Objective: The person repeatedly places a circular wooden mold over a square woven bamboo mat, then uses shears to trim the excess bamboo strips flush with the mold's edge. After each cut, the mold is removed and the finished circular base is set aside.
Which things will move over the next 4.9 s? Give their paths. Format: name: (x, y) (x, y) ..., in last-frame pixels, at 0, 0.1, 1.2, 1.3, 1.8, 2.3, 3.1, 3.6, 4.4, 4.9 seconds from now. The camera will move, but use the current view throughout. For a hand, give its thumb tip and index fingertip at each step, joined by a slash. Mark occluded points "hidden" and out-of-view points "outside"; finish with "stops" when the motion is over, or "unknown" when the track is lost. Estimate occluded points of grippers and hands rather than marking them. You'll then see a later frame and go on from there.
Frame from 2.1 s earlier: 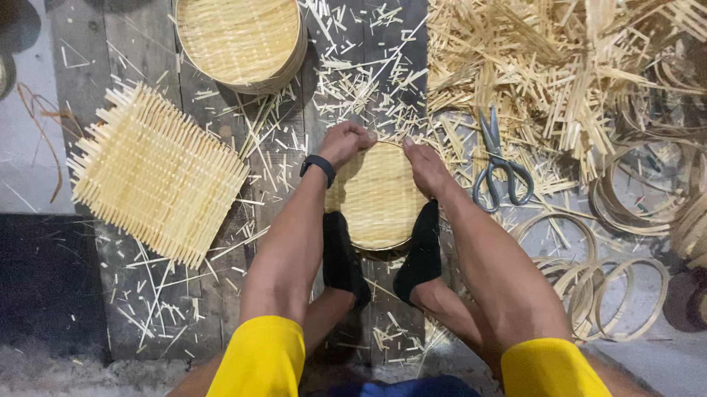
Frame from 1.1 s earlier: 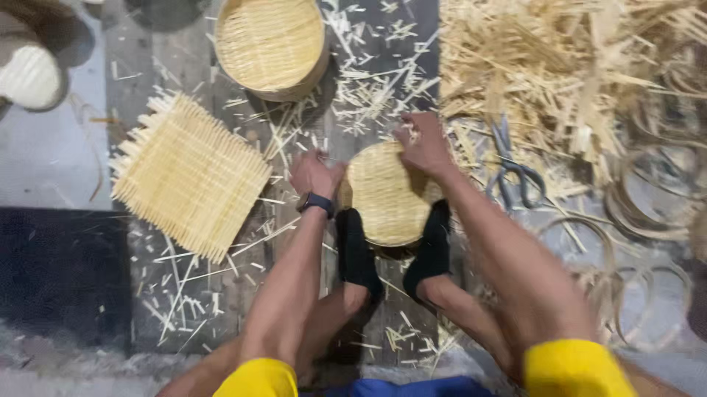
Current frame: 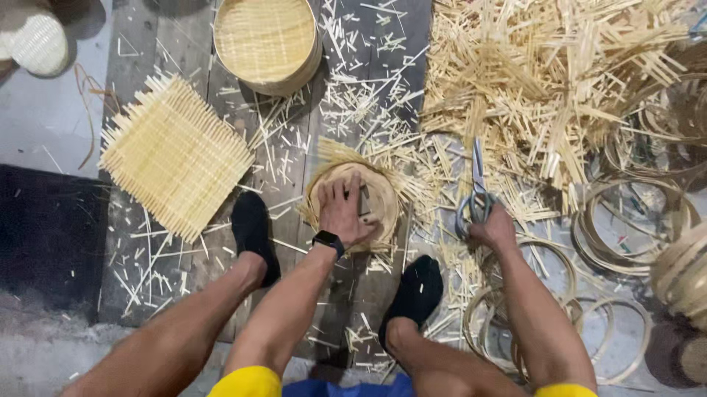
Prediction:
large metal shears: (478, 193) (479, 201) (432, 196) (437, 194) (438, 189) (443, 189) (434, 187) (439, 185) (432, 184) (425, 186)
round wooden mold: (356, 204) (356, 198) (375, 195) (374, 195) (376, 195) (375, 194) (372, 202) stops
round rimmed woven bamboo base: (353, 202) (356, 196) (376, 193) (375, 193) (376, 194) (375, 193) (372, 201) stops
left hand: (380, 223)/(355, 170) (380, 221)/(365, 170) (377, 225)/(375, 169) (375, 222)/(378, 169) (369, 226)/(385, 172) (400, 205)/(374, 169) (380, 233)/(398, 196) (387, 229)/(384, 182) (381, 230)/(380, 174) (400, 220)/(381, 177)
right hand: (471, 224)/(488, 205) (466, 234)/(480, 227) (442, 214)/(460, 208) (448, 210)/(462, 201) (453, 205)/(465, 195) (452, 201)/(465, 193) (447, 200)/(458, 192) (452, 191)/(464, 188) (435, 199)/(459, 179) (431, 203)/(457, 184)

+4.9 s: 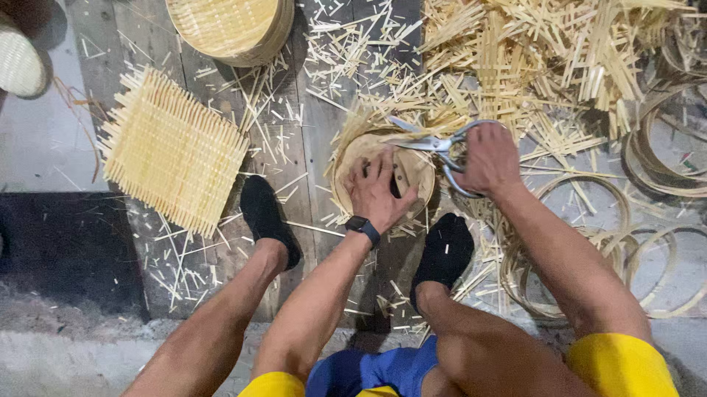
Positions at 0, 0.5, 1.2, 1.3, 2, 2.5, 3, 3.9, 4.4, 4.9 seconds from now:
large metal shears: (442, 146) (432, 139) (448, 142) (439, 139) (448, 152) (458, 149) (498, 136) stops
round wooden mold: (384, 179) (386, 176) (381, 179) (381, 178) (385, 180) (389, 182) (405, 192) (395, 188) (406, 177) (405, 179)
round rimmed woven bamboo base: (384, 178) (385, 176) (382, 180) (382, 180) (385, 181) (390, 184) (401, 193) (395, 188) (404, 178) (405, 178)
left hand: (416, 191)/(389, 146) (405, 205)/(401, 154) (377, 212)/(388, 153) (377, 212)/(392, 154) (403, 221)/(408, 162) (388, 226)/(417, 178) (405, 157)/(398, 140) (357, 175)/(351, 175) (379, 211)/(378, 199) (386, 215)/(384, 208)
right hand: (450, 165)/(478, 139) (458, 154)/(470, 133) (466, 154)/(489, 137) (464, 150)/(472, 129) (467, 166)/(482, 156) (460, 164)/(484, 159) (435, 177)/(442, 165) (436, 194)/(440, 196) (446, 191)/(441, 188) (440, 202)/(440, 193)

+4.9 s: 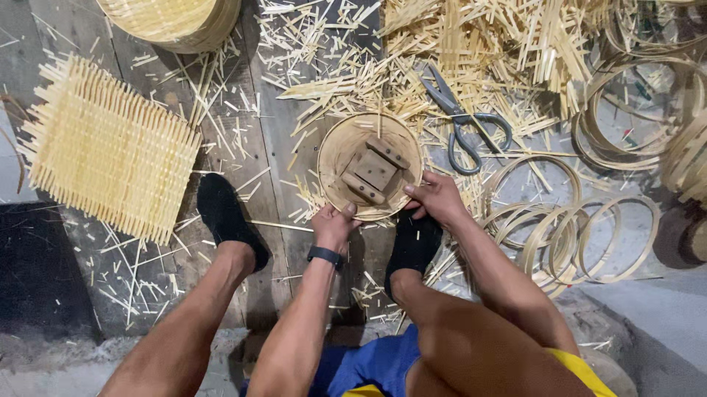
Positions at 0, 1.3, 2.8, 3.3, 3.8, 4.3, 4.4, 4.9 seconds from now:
round wooden mold: (370, 168) (374, 156) hidden (331, 149) stops
round rimmed woven bamboo base: (370, 165) (371, 132) (343, 145) (347, 124) outside outside outside outside
left hand: (353, 205)/(350, 197) (333, 151)/(334, 131) (274, 120)/(269, 115) (327, 200)/(335, 178) (180, 39)/(186, 10) (180, 40)/(191, 18) (178, 36)/(180, 11) (180, 176)/(151, 159)
right hand: (406, 188)/(406, 179) (357, 194)/(396, 144) (396, 201)/(393, 196) (391, 209)/(390, 207) stops

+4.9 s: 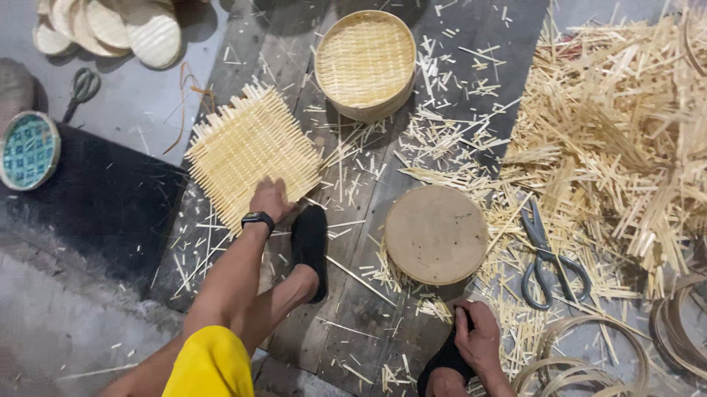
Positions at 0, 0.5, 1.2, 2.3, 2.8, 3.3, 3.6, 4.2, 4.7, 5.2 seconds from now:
square woven bamboo mat: (253, 157) (357, 134) (437, 226) (450, 221) stops
thin bamboo hoop: hidden hidden hidden hidden outside outside outside outside outside (453, 301)
left hand: (293, 202)/(280, 180) (374, 218)/(376, 196) (380, 215)/(378, 211) (331, 199)/(332, 192) (323, 199)/(326, 190) (332, 198)/(328, 189) (335, 198)/(331, 189) (444, 219)/(446, 201) (461, 258)/(477, 308) (405, 222)/(424, 237)
right hand: (459, 310)/(459, 304) (486, 288)/(479, 277) (484, 249)/(489, 243) (554, 344)/(572, 353) outside (648, 346)/(681, 338) (670, 349)/(678, 346) outside (468, 343)/(487, 337) (524, 256)/(536, 231)

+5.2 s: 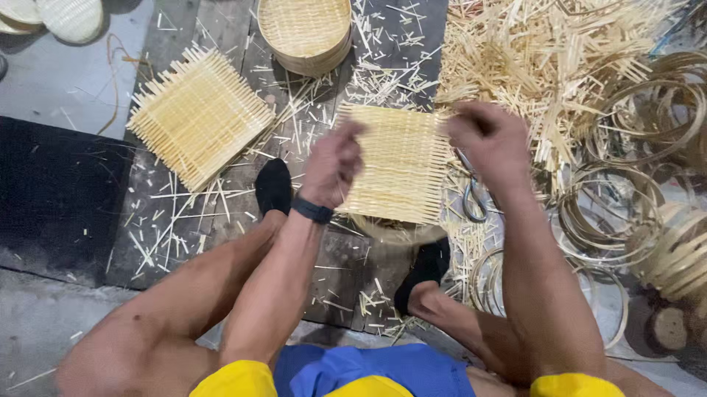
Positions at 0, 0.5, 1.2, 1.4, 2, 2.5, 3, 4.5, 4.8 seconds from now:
square woven bamboo mat: (392, 163) (392, 163) (392, 163) (392, 163) (392, 163) (392, 163) (381, 138) (383, 170) (385, 169)
thin bamboo hoop: (400, 182) (394, 174) (382, 157) (380, 157) (381, 161) (386, 167) (379, 148) (382, 171) (385, 170)
left hand: (350, 121)/(368, 135) (346, 113)/(334, 132) (338, 151)/(333, 144) (334, 156)/(330, 148) (335, 158)/(328, 153) (339, 160)/(335, 155) (386, 124)/(382, 104) (393, 120)/(380, 129) (390, 123)/(375, 132)
right hand: (445, 124)/(451, 110) (454, 130)/(465, 166) (427, 157)/(431, 153) (424, 158)/(428, 154) (424, 158)/(430, 153) (426, 169)/(429, 166) (358, 202)/(366, 160) (417, 135)/(416, 152) (418, 130)/(413, 148)

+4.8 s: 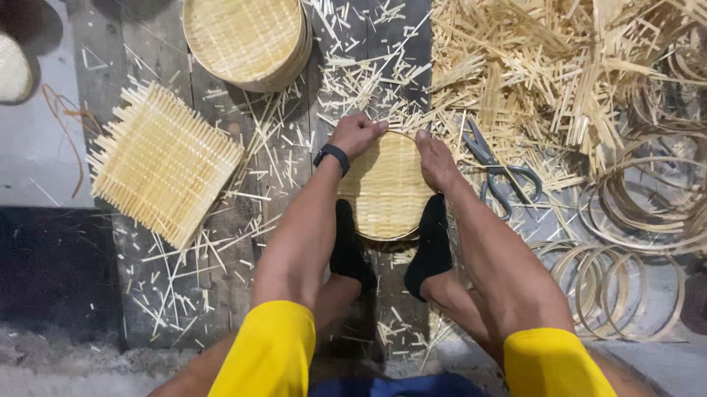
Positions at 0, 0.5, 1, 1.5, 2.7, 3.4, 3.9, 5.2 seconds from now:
large metal shears: (494, 168) (494, 168) (494, 168) (494, 168) (505, 201) (462, 208) (455, 183) (438, 178)
round wooden mold: hidden hidden hidden (413, 189) (380, 194) (397, 205) (400, 205) (392, 208)
square woven bamboo mat: (387, 185) (379, 190) (389, 191) (416, 204) (385, 191) (399, 201) (403, 203) (393, 207)
thin bamboo hoop: (387, 185) (380, 192) (389, 191) hidden (379, 192) (396, 201) (400, 202) (392, 207)
left hand: (386, 130)/(370, 140) (338, 162)/(334, 160) (344, 148)/(318, 138) (392, 216)/(399, 217) (394, 229)/(384, 162) (409, 233)/(392, 177) (403, 238)/(403, 179) (401, 239)/(410, 197)
right hand: (421, 135)/(417, 152) (340, 148)/(356, 148) (379, 128)/(390, 127) (535, 234)/(540, 230) (482, 214)/(481, 228) (458, 224)/(477, 213) (466, 197)/(484, 189) (452, 186)/(471, 174)

